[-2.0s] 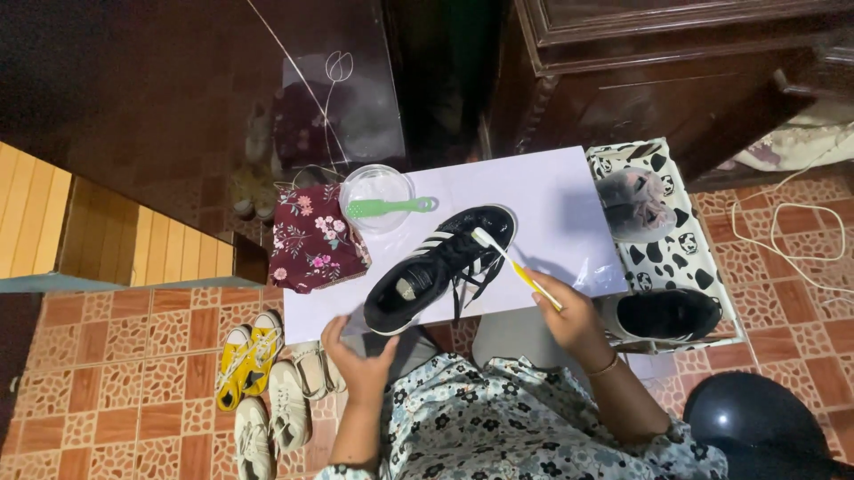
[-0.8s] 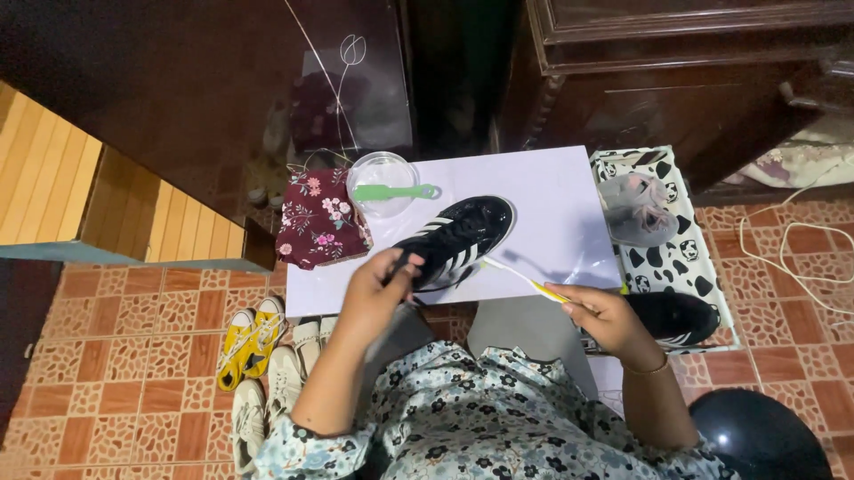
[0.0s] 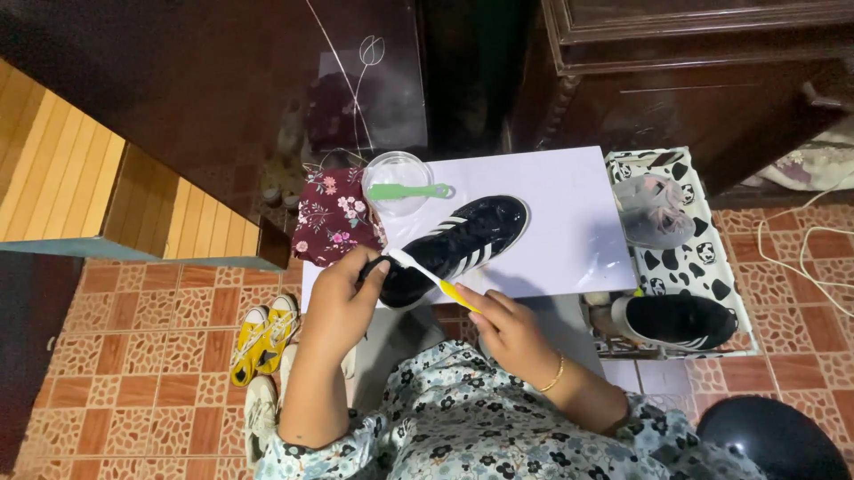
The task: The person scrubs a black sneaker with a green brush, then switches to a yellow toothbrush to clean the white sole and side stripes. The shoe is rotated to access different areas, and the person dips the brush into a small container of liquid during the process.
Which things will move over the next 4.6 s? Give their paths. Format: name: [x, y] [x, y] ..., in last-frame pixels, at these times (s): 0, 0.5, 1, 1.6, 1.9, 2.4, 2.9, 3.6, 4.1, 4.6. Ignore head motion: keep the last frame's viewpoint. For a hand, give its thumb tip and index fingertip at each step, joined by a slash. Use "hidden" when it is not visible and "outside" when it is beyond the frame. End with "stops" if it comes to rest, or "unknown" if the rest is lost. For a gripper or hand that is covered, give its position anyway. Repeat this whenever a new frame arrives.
black sneaker with white stripes: [454, 247] [453, 248] [450, 251] [437, 261] [431, 256] [420, 241] stops
yellow and white toothbrush: [443, 284] [501, 262] [551, 238] [542, 241] [498, 215] [434, 167] [524, 240] [533, 227] stops
left hand: [379, 265]/[385, 273] [349, 251]/[357, 259] [406, 316]/[368, 263] [387, 282]/[362, 256] [377, 267]/[358, 259] [362, 252]/[355, 263] stops
right hand: [475, 314]/[460, 291] [523, 290]/[510, 267] [565, 264]/[559, 237] [557, 273]/[553, 245] [521, 236]/[511, 218] [461, 176]/[452, 167] [542, 277]/[540, 257] [547, 248]/[539, 228] stops

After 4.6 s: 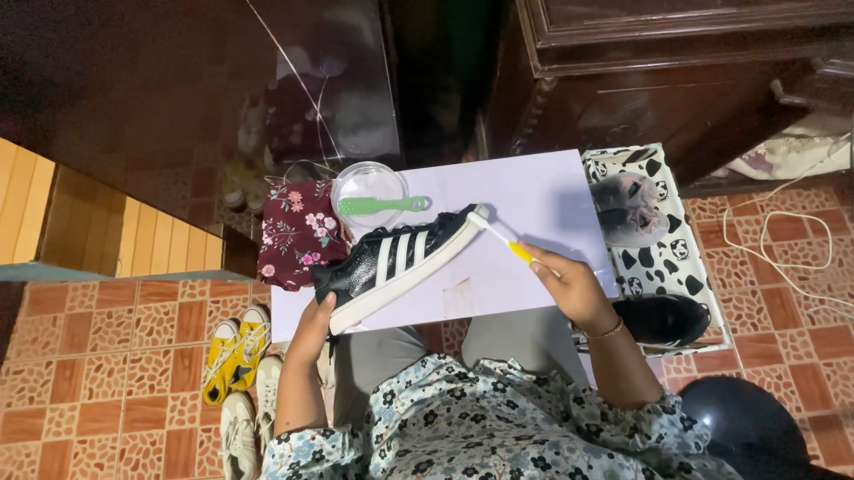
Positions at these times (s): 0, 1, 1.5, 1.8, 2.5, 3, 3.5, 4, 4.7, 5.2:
yellow and white toothbrush: [515, 247] [499, 256] [498, 257] [506, 252] [493, 255] [480, 271] [496, 254] [491, 264] [505, 248] [508, 243]
right hand: [530, 263]/[519, 242] [517, 275]/[506, 253] [513, 283]/[505, 261] [525, 281]/[515, 250] [515, 284]/[502, 255] [498, 294]/[482, 267] [515, 280]/[501, 254] [505, 283]/[492, 257] [521, 268]/[507, 244] [524, 264]/[508, 240]

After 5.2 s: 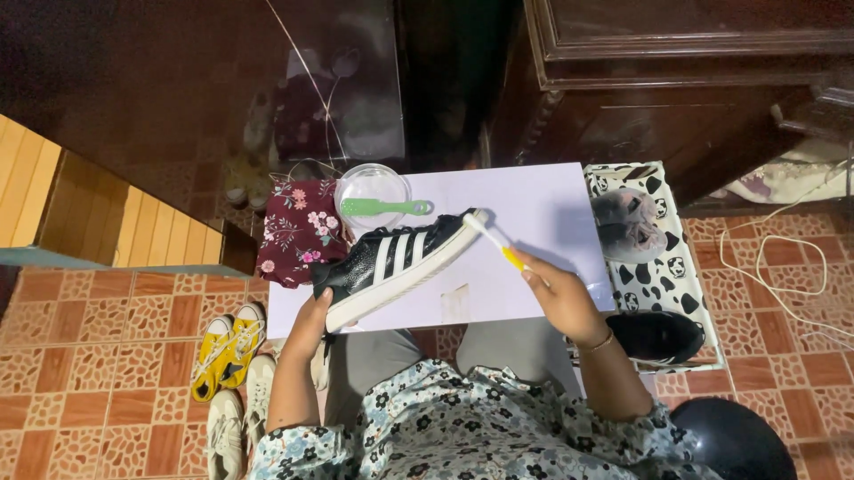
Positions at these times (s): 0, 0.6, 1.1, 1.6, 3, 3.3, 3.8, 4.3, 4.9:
yellow and white toothbrush: [508, 252] [517, 241] [509, 262] [518, 249] [520, 243] [516, 249] [507, 260] [502, 266] [460, 303]
left hand: [332, 282]/[326, 286] [334, 281]/[326, 283] [334, 284]/[326, 284] [334, 283]/[327, 283] [333, 283]/[326, 286] [333, 281]/[326, 283] [334, 280]/[326, 284] [348, 291]/[335, 296] [356, 286]/[346, 294]
right hand: [523, 274]/[509, 249] [535, 260]/[521, 235] [527, 279]/[508, 256] [540, 275]/[526, 249] [531, 260]/[523, 234] [528, 271]/[518, 244] [526, 289]/[516, 264] [520, 297]/[511, 270] [484, 326]/[470, 302]

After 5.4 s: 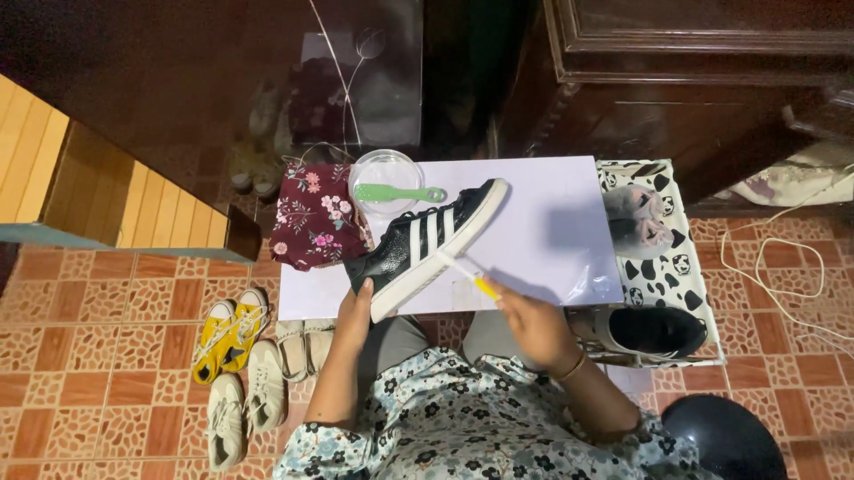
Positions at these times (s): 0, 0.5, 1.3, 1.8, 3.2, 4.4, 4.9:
yellow and white toothbrush: [479, 281] [493, 272] [467, 295] [462, 304] [428, 169] [432, 325] [453, 300]
right hand: [502, 305]/[490, 282] [507, 291]/[496, 265] [487, 321]/[479, 297] [481, 325]/[471, 304] [456, 175]/[444, 166] [455, 348]/[448, 334] [469, 330]/[453, 324]

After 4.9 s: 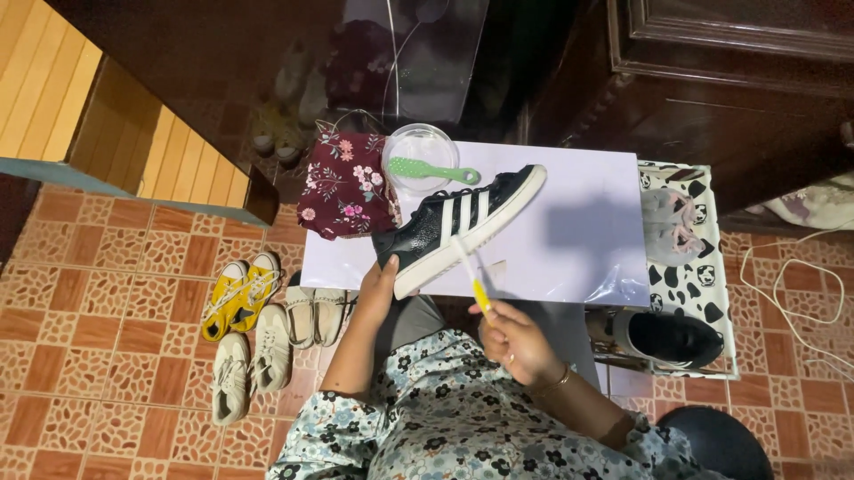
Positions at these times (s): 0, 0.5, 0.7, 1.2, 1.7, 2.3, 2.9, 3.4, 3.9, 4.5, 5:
black sneaker with white stripes: [459, 223] [458, 223] [460, 223] [460, 224] [460, 224] [493, 231] [497, 224] stops
yellow and white toothbrush: [476, 284] [477, 278] [441, 314] [451, 297] [455, 294] [515, 276] [525, 284] [502, 292] [495, 296] [480, 307] [495, 289]
left hand: [399, 248]/[387, 253] [398, 248]/[386, 254] [400, 247]/[386, 252] [398, 249]/[387, 253] [398, 247]/[386, 253] [430, 250]/[409, 235] [432, 248]/[417, 234] stops
right hand: [490, 315]/[473, 308] [490, 306]/[472, 304] [460, 338]/[447, 339] [469, 320]/[459, 330] [473, 317]/[467, 326] [537, 301]/[544, 264] [538, 312]/[525, 290] [519, 318]/[504, 298] [512, 323]/[498, 303] [498, 326]/[479, 307] [513, 314]/[499, 293]

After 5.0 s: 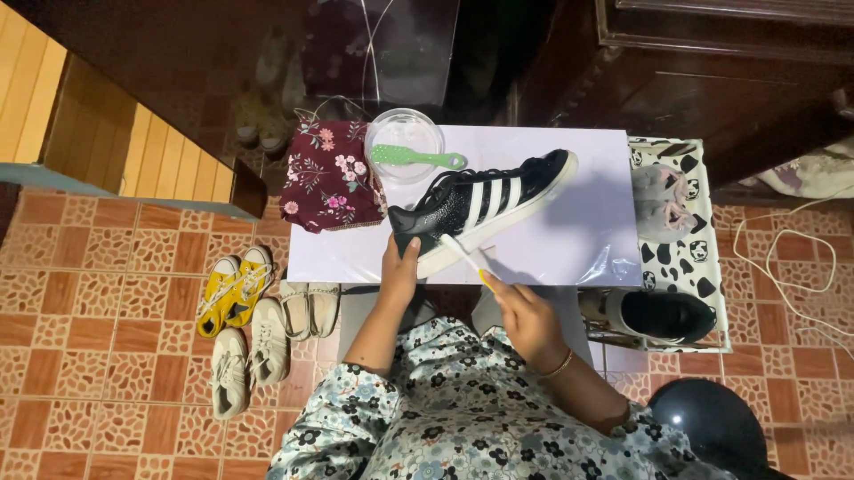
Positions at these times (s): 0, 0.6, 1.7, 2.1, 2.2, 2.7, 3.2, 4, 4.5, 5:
black sneaker with white stripes: [484, 208] [484, 209] [478, 207] [477, 208] [476, 206] [475, 207] [478, 208] [481, 239] stops
yellow and white toothbrush: [482, 275] [479, 279] [562, 231] [595, 199] [581, 210] [593, 204] [553, 246] [580, 230] [577, 221] [580, 210]
left hand: [417, 235]/[402, 223] [418, 236]/[402, 224] [413, 233]/[398, 225] [412, 235]/[398, 223] [409, 236]/[396, 225] [410, 233]/[393, 225] [424, 240]/[400, 224] [441, 294]/[417, 242] [450, 297]/[417, 243] [427, 272]/[439, 268]
right hand: [501, 299]/[485, 279] [498, 304]/[482, 286] [572, 262]/[564, 232] [603, 231]/[596, 204] [591, 243]/[585, 217] [605, 227]/[595, 203] [562, 267]/[554, 245] [585, 255]/[582, 232] [583, 241]/[577, 218] [587, 234]/[581, 208]

